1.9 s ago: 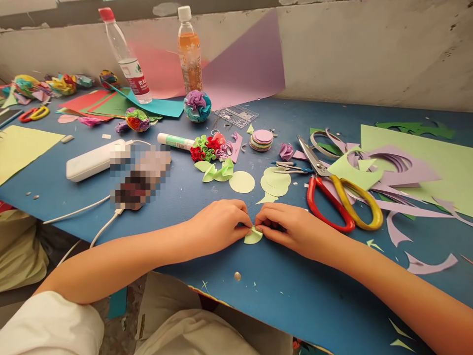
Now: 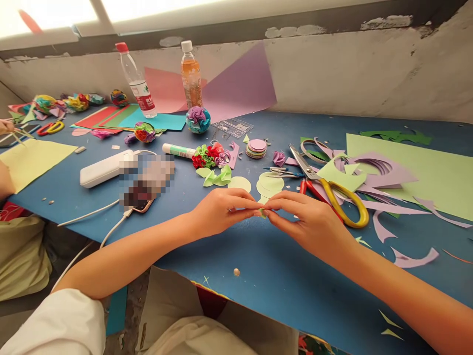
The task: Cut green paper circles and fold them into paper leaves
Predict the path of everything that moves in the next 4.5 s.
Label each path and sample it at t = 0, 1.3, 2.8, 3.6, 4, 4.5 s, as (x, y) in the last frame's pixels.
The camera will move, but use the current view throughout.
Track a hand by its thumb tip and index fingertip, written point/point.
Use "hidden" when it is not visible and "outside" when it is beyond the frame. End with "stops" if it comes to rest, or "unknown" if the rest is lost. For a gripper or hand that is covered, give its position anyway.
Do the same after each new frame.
small folded light green paper leaf: (262, 212) (257, 227) (260, 203) (244, 230) stops
left hand: (258, 213)/(266, 211) (259, 232)/(251, 230) (261, 207)/(258, 199) (243, 222)/(245, 226) (242, 224)/(237, 230) (243, 227)/(230, 232)
right hand: (268, 208)/(264, 214) (267, 219)/(260, 231) (265, 215)/(263, 209) (254, 224)/(251, 229) (253, 226)/(251, 231) (260, 229)/(257, 235)

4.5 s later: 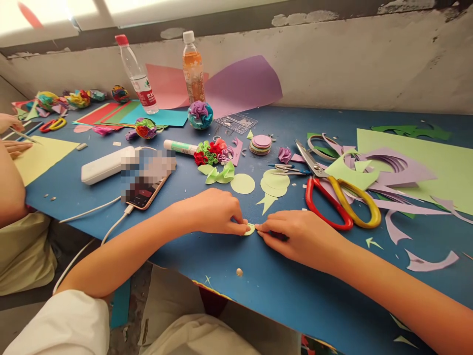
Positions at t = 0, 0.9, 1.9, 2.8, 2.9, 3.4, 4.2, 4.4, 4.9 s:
small folded light green paper leaf: (249, 229) (258, 213) (269, 206) (262, 220) (263, 221) (278, 183) (267, 183) stops
light green paper circle: (242, 183) (242, 183) (242, 183) (242, 183) (242, 183) (242, 183) (244, 190) (242, 189) (253, 213)
left hand: (246, 225)/(232, 231) (258, 210)/(259, 215) (265, 211)/(274, 207) (273, 226)/(257, 222) (278, 231)/(257, 224) (242, 196)/(242, 184) (243, 200)/(248, 193) (243, 205)/(246, 201) (247, 213)/(242, 215)
right hand: (264, 228)/(261, 235) (266, 212)/(260, 214) (276, 207)/(273, 209) (272, 213)/(265, 222) (272, 215)/(264, 223) (287, 178)/(283, 184) (261, 212)/(255, 202) (260, 213)/(255, 201) (261, 217)/(258, 212)

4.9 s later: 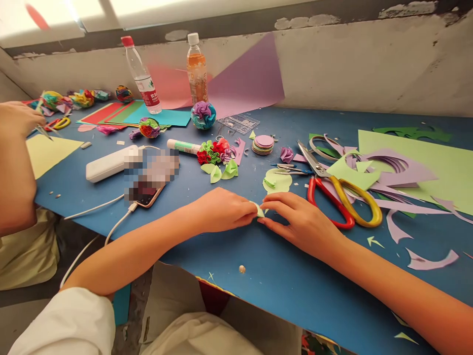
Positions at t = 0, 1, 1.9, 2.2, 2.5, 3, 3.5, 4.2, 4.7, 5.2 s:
light green paper circle: (258, 210) (253, 215) (252, 212) (253, 215) (250, 218) (245, 220) (246, 220) (256, 224) (260, 220) (256, 217)
left hand: (250, 212)/(245, 214) (234, 227)/(239, 230) (239, 238)/(237, 242) (244, 235)/(234, 240) (239, 231)/(231, 238) (235, 228)/(235, 229) (238, 226)/(245, 217) (250, 238)/(240, 238) (251, 233)/(256, 233) (250, 233)/(243, 239)
right hand: (264, 215)/(261, 210) (259, 220)/(268, 232) (261, 224)/(268, 234) (265, 240)/(257, 231) (276, 244)/(266, 238) (255, 224)/(247, 217) (256, 225)/(247, 212) (264, 234)/(263, 238) (265, 233)/(262, 237) (267, 231)/(263, 241)

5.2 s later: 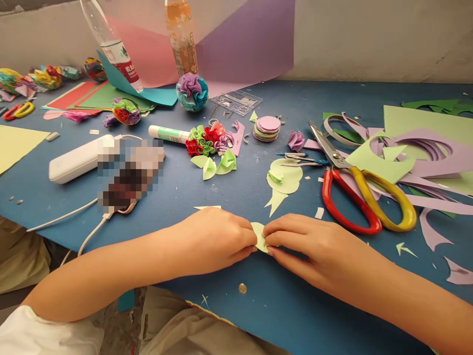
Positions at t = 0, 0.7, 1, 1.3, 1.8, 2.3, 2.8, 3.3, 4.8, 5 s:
light green paper circle: (259, 237) (257, 232) (255, 232) (255, 231) (261, 232) (256, 233) (253, 232) (259, 227) (269, 229) (269, 233)
left hand: (250, 244)/(242, 249) (234, 243)/(242, 246) (231, 246)/(237, 251) (230, 247)/(238, 250) (241, 256)/(240, 253) (234, 249)/(223, 252) (238, 243)/(243, 229) (247, 230)/(248, 232) (269, 230)/(272, 222) (263, 222)/(271, 222)
right hand: (273, 243)/(267, 252) (263, 226)/(275, 243) (262, 225)/(274, 241) (263, 223)/(272, 240) (267, 242)/(260, 241) (287, 245)/(272, 247) (264, 235)/(253, 218) (272, 231)/(262, 235) (281, 228)/(271, 222) (283, 228)/(271, 215)

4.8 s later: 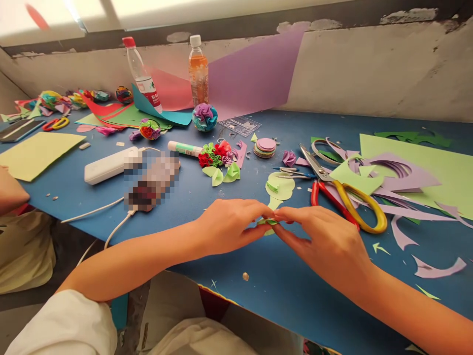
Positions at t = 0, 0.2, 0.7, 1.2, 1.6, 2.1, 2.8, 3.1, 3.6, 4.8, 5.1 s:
light green paper circle: (268, 224) (267, 226) (267, 220) (269, 217) (266, 214) (271, 219) (274, 222) (284, 225) hidden (292, 192) (292, 192)
folded light green paper piece: (232, 174) (232, 174) (232, 174) (232, 174) (232, 174) (232, 174) (232, 174) (232, 174) (232, 173) (281, 208) (273, 215)
left hand: (267, 224)/(270, 219) (263, 217)/(269, 219) (272, 214)/(273, 212) (278, 213)/(273, 213) (276, 216)/(276, 207) (275, 219)/(274, 213) (272, 222)/(277, 223) (274, 224)/(283, 228) (231, 180)/(223, 171) (276, 220)/(269, 220) (259, 215)/(265, 218)
right hand: (277, 223)/(269, 218) (278, 222)/(269, 212) (287, 211)/(274, 202) (274, 217)/(263, 219) (273, 214)/(265, 224) (277, 217)/(272, 224) (277, 226)/(263, 216) (287, 223)/(268, 224) (301, 193)/(284, 191) (275, 220)/(271, 215) (277, 215)/(269, 209)

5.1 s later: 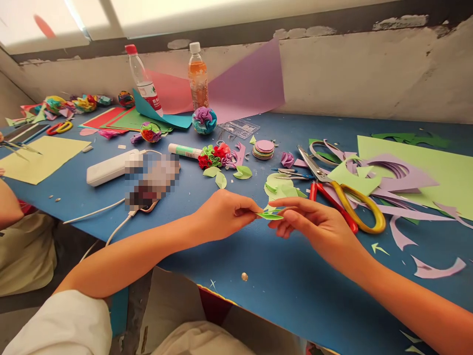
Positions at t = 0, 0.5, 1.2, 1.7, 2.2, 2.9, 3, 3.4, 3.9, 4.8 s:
folded light green paper piece: (271, 215) (257, 234) (256, 240) (257, 242) (259, 240) (262, 231) (262, 229) (264, 227) (268, 215) (281, 219)
left hand: (257, 214)/(263, 218) (256, 223)/(263, 224) (251, 231)/(251, 236) (250, 235)/(242, 240) (251, 247)/(249, 238) (262, 224)/(261, 224) (264, 222)/(263, 222) (267, 221)/(266, 220) (268, 216)/(266, 216) (276, 224)/(278, 222)
right hand: (274, 214)/(267, 208) (261, 229)/(256, 229) (268, 233)/(260, 236) (274, 235)/(267, 242) (272, 231)/(266, 232) (272, 223)/(270, 225) (275, 221)/(272, 223) (282, 222)/(274, 225) (276, 214)/(271, 216) (286, 222)/(284, 226)

